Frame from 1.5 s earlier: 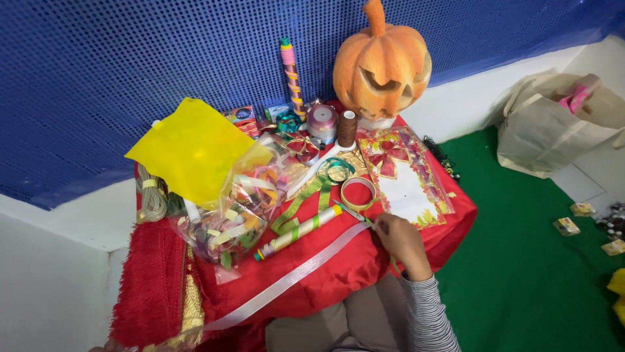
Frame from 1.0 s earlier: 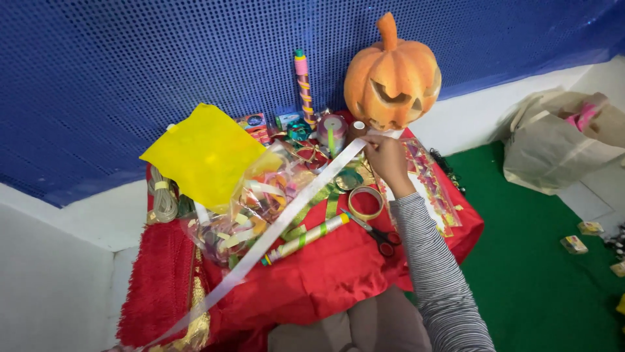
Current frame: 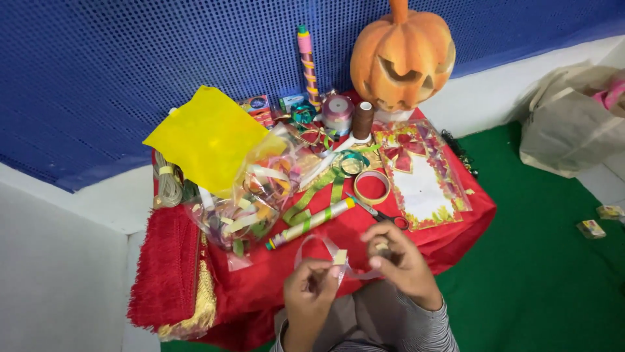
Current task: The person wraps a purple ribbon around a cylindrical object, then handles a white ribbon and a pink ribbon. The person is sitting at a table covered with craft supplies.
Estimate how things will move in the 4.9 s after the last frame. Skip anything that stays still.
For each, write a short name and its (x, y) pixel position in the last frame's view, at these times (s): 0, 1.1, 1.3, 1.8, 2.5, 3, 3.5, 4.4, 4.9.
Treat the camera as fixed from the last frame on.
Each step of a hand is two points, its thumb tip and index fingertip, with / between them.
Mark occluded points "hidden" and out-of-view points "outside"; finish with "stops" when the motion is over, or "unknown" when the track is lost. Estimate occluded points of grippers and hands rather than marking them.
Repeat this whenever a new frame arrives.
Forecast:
white satin ribbon: (327, 256) (416, 266) (422, 264) (398, 250) (358, 113) (332, 132) (332, 163) (343, 164) (343, 164)
left hand: (335, 269)/(332, 271) (374, 311)/(373, 306) (360, 311)/(359, 305) (338, 307)/(333, 283) (255, 270)/(239, 255) (259, 264)/(250, 247) (269, 264)/(264, 253) (272, 263)/(263, 252) (274, 268)/(259, 251)
right hand: (369, 256)/(366, 241) (480, 220)/(481, 223) (495, 219)/(499, 220) (470, 186)/(471, 190) (381, 65)/(387, 69) (347, 113)/(348, 111) (342, 154)/(343, 146) (355, 200)/(355, 201) (354, 199)/(358, 202)

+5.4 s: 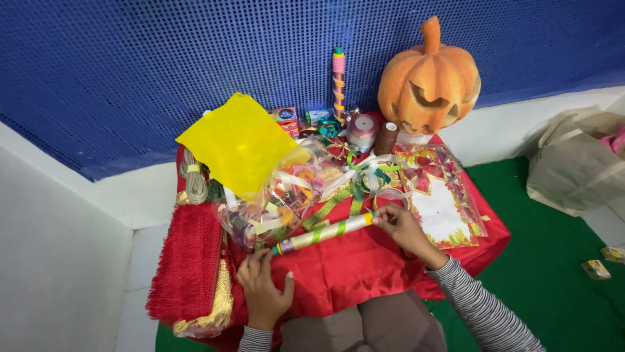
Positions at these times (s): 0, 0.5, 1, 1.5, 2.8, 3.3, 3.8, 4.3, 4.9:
right hand: (373, 219)/(374, 221) (364, 227)/(375, 234) (338, 153)/(336, 158) (314, 179)/(300, 165) (324, 159)/(327, 151) (340, 134)/(367, 125) (358, 120)/(361, 134) (326, 160)/(336, 167) (329, 161)/(330, 166)

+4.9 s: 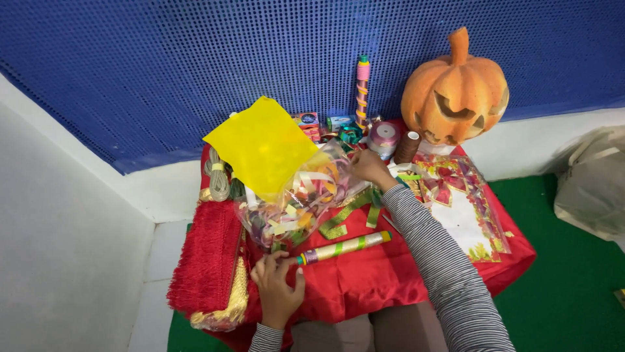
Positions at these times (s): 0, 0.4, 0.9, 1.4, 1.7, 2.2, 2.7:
thin pink ribbon: hidden (347, 152) (350, 136) (367, 153) (368, 172) (406, 241) (434, 277)
left hand: (299, 270)/(296, 264) (300, 271)/(297, 264) (300, 272)/(297, 264) (303, 269)/(300, 265) (304, 269)/(292, 261) (392, 238)/(386, 209) (365, 211)/(370, 201)
right hand: (351, 167)/(351, 172) (352, 144)/(349, 147) (363, 126)/(366, 131) (380, 150)/(382, 151) (397, 180)/(389, 175) (419, 267)/(412, 255) (511, 346)/(505, 334)

